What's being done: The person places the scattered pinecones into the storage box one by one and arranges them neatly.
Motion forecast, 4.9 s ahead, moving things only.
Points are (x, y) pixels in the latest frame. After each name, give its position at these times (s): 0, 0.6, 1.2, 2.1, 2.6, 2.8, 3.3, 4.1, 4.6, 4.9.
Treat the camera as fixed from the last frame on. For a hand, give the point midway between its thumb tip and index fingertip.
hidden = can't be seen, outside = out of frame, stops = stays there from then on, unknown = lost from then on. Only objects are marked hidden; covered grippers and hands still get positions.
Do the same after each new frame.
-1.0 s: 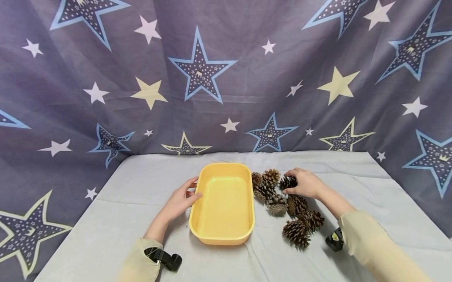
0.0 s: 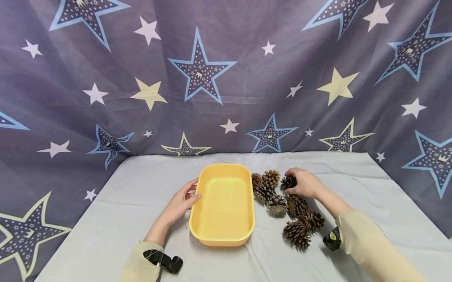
dark brown pinecone: (289, 183) (290, 176) (286, 173) (279, 168) (273, 165) (269, 165) (261, 164) (243, 165) (234, 170) (228, 172)
right hand: (280, 182) (280, 176) (275, 172) (269, 166) (263, 163) (259, 163) (251, 163) (233, 164) (224, 168) (219, 171)

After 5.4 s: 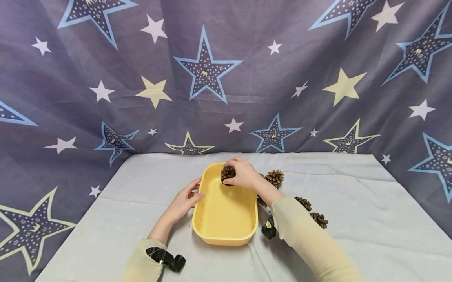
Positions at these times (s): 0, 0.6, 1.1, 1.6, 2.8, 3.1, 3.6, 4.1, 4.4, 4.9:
dark brown pinecone: (228, 174) (224, 175) (222, 174) (222, 174) (217, 182) stops
right hand: (219, 174) (215, 175) (214, 173) (214, 173) (225, 172) (232, 171) (244, 169) (255, 166) (261, 167) (270, 169)

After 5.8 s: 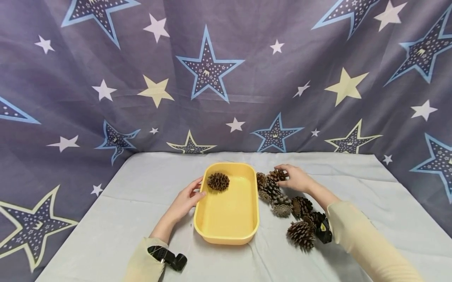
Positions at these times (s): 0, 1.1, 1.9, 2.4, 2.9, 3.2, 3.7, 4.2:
light brown pinecone: (278, 175) (281, 172) (279, 166) (269, 164) (257, 164) (251, 166) (244, 172) (240, 179)
right hand: (271, 174) (274, 169) (272, 163) (262, 162) (249, 162) (244, 163) (236, 170) (232, 175)

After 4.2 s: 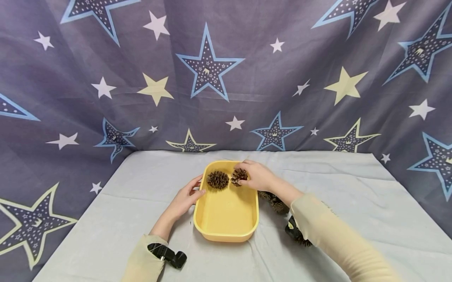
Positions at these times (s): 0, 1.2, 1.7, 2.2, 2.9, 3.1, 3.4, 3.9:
right hand: (232, 174) (232, 175) (234, 174) (241, 164) (252, 171) stops

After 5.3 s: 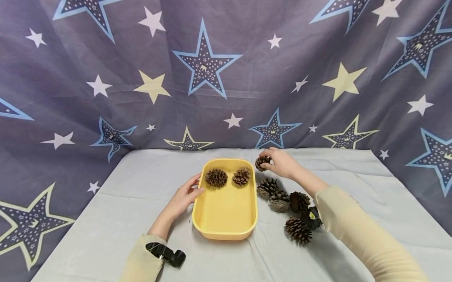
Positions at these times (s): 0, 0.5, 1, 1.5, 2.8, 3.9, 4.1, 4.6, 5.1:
small round pinecone: (263, 163) (260, 160) (250, 162) (238, 172) (217, 190) (215, 186) (213, 186) (212, 188) (213, 190)
right hand: (255, 159) (252, 158) (243, 159) (229, 168) (208, 187) (206, 183) (204, 183) (206, 181) (227, 169)

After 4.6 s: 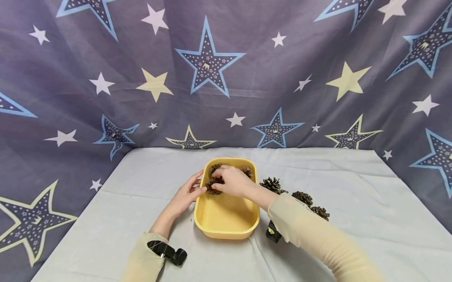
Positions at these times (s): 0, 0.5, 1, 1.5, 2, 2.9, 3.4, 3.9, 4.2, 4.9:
dark open-scaled pinecone: (270, 185) (270, 185) (270, 185) (270, 185) (271, 187) (271, 184) (273, 180) (273, 173) (271, 171) (260, 169)
right hand: (208, 180) (229, 168) (252, 167) (262, 175) (265, 180) (262, 182) (263, 179) (264, 170) (260, 168) (247, 169)

